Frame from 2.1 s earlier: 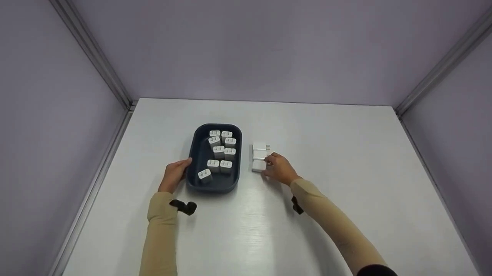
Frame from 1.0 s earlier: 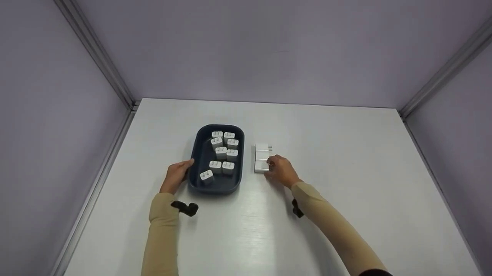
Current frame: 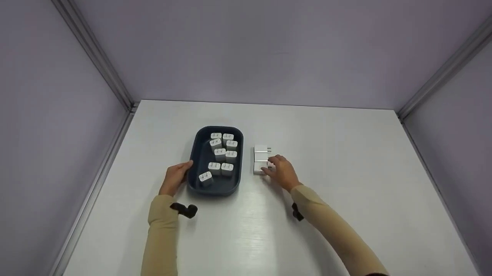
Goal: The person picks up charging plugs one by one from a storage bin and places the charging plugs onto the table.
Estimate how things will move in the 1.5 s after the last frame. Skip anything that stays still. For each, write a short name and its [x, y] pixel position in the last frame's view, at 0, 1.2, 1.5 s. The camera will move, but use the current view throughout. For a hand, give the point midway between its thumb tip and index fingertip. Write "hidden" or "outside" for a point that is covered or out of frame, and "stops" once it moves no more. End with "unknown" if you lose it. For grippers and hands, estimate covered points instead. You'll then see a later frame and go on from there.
right hand: [265, 164] [247, 169] [241, 170]

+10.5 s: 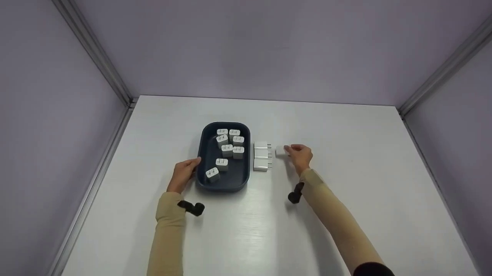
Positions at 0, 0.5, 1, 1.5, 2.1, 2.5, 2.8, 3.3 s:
right hand: [288, 146] [287, 145] [286, 145] [286, 145] [287, 144] [286, 144] [275, 144] [255, 153]

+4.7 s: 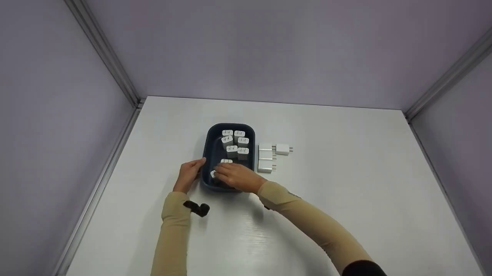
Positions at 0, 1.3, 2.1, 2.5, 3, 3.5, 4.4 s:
white charging plug: [215, 176] hidden hidden hidden [221, 177] [224, 177] [233, 172]
right hand: [219, 173] [217, 170] [216, 172] [218, 172] [219, 173] [226, 174] [238, 169]

